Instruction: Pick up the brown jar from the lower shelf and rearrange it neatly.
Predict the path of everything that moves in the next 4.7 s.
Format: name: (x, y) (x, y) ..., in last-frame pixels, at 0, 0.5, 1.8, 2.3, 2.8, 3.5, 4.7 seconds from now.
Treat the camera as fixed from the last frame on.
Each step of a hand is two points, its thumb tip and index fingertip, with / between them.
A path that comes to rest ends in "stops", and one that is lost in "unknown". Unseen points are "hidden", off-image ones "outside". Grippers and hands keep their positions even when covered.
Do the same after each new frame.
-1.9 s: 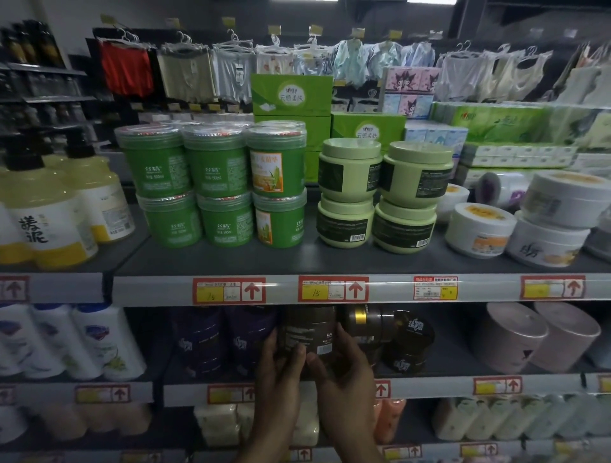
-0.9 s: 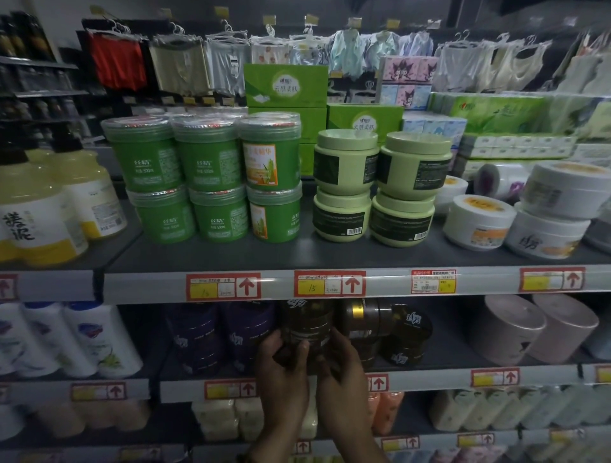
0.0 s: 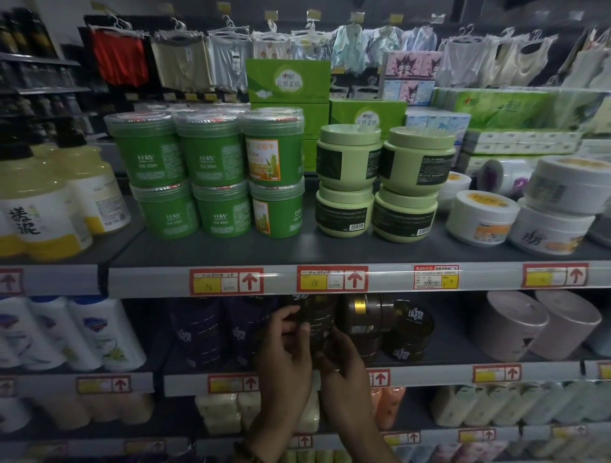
left hand: (306, 326)/(301, 307) (301, 315)/(306, 306) (296, 320)/(298, 296) (293, 335)/(297, 297) (302, 350)/(305, 301) (307, 356)/(309, 294) (310, 349)/(302, 288)
right hand: (321, 357)/(328, 325) (318, 356)/(321, 324) (319, 365)/(326, 326) (308, 366)/(318, 317) (310, 357)/(318, 315) (317, 368)/(319, 321) (315, 385)/(323, 326)

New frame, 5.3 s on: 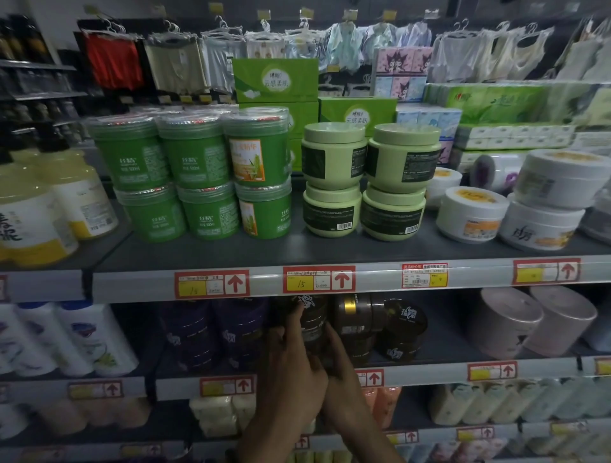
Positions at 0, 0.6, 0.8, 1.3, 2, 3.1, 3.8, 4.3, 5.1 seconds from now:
left hand: (312, 350)/(299, 295) (302, 347)/(294, 287) (300, 349)/(293, 287) (304, 354)/(296, 293) (306, 350)/(304, 294) (303, 365)/(303, 303) (300, 359)/(293, 296) (305, 366)/(301, 303) (300, 359)/(291, 295)
right hand: (307, 358)/(315, 320) (306, 388)/(315, 329) (304, 389)/(312, 328) (307, 367)/(315, 321) (318, 373)/(318, 323) (312, 367)/(315, 319) (308, 388)/(314, 323) (312, 369)/(312, 319) (313, 378)/(316, 320)

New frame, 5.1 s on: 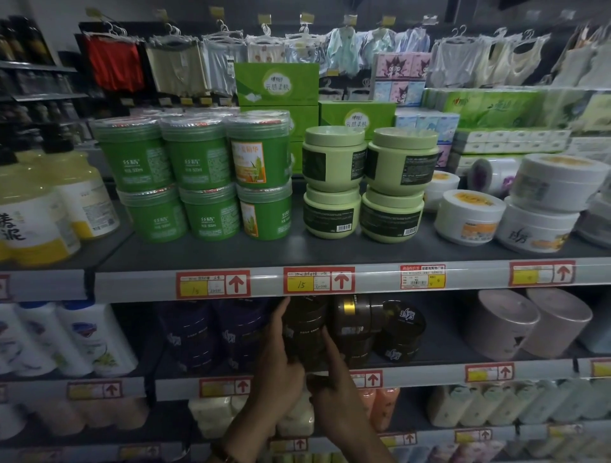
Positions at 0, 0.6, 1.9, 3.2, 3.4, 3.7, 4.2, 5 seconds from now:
brown jar with gold band: (359, 315) (359, 315) (359, 315) (364, 316) (367, 316) (373, 318) (380, 318) (384, 320)
left hand: (300, 359)/(291, 296) (307, 363)/(294, 300) (310, 362)/(301, 304) (370, 353)/(348, 313) (373, 355)/(355, 319) (382, 352)/(372, 320) (384, 347)/(380, 327) (373, 326)/(374, 330)
right hand: (313, 379)/(315, 321) (312, 368)/(313, 319) (318, 370)/(314, 335) (377, 336)/(375, 312) (380, 335)/(377, 314) (381, 328)/(383, 316) (383, 325)/(390, 321) (390, 323)/(399, 318)

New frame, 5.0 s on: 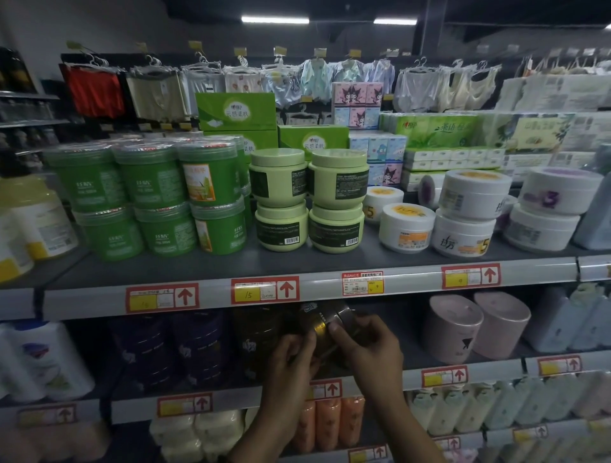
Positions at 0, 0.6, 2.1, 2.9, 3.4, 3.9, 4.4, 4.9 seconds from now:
brown jar with gold band: (327, 326) (324, 328) (317, 327) (311, 327) stops
left hand: (315, 331)/(319, 336) (299, 336)/(305, 332) (302, 372)/(312, 356) (296, 370)/(302, 358) (282, 367)/(290, 347) (289, 365)/(288, 340) (297, 368)/(300, 350) (313, 371)/(317, 359)
right hand: (332, 328)/(344, 324) (327, 326)/(348, 325) (320, 333)/(334, 312) (317, 337)/(328, 309) (322, 333)/(329, 304) (322, 333)/(328, 303) (330, 343)/(331, 300) (366, 353)/(365, 324)

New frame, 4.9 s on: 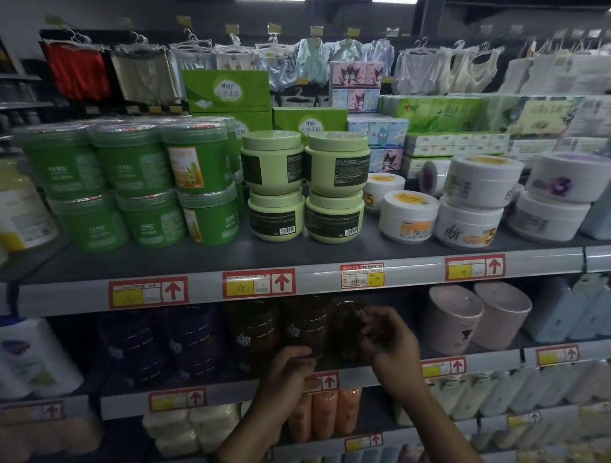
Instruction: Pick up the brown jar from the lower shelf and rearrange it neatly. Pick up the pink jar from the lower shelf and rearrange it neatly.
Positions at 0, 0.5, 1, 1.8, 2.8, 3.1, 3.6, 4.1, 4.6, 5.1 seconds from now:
left hand: (310, 365)/(314, 353) (331, 370)/(335, 353) (341, 370)/(340, 347) (339, 366)/(333, 341) (376, 370)/(377, 349) (389, 372)/(391, 350) (428, 360)/(424, 337) (460, 319)/(435, 305) (452, 299)/(443, 291) (447, 302)/(433, 294)
right hand: (364, 346)/(364, 317) (369, 354)/(385, 320) (355, 351)/(373, 320) (357, 350)/(373, 324) (398, 347)/(406, 338) (422, 354)/(429, 349) (461, 349)/(468, 338) (493, 332)/(494, 325) (494, 337)/(483, 330) (479, 341)/(473, 319)

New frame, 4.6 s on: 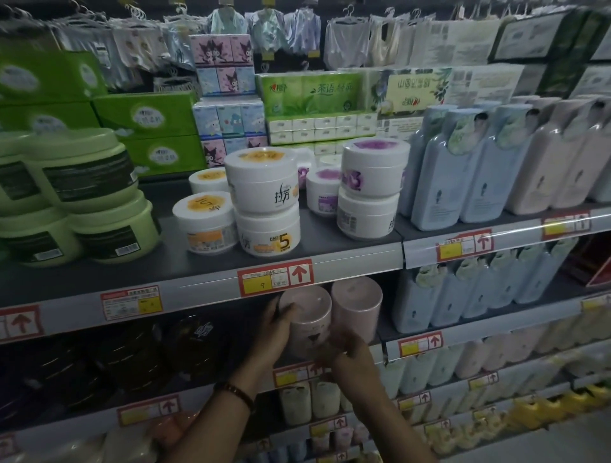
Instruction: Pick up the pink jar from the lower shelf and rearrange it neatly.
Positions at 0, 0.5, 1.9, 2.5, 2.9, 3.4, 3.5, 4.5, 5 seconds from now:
pale pink jar: (306, 320) (304, 320) (300, 321) (300, 321) (299, 321) (302, 320) (301, 319) (289, 320) (291, 321)
left hand: (297, 303)/(295, 293) (291, 307)/(286, 297) (290, 309)/(283, 296) (305, 328)/(283, 302) (307, 336)/(274, 302) (325, 337)/(284, 299) (325, 335)/(283, 296) (307, 325)/(267, 299) (295, 318)/(258, 300)
right hand: (318, 345)/(322, 335) (304, 351)/(309, 324) (291, 352)/(312, 321) (299, 353)/(313, 317) (304, 351)/(313, 325) (319, 368)/(323, 345) (321, 368)/(322, 346) (298, 357)/(305, 344) (309, 333)/(304, 339)

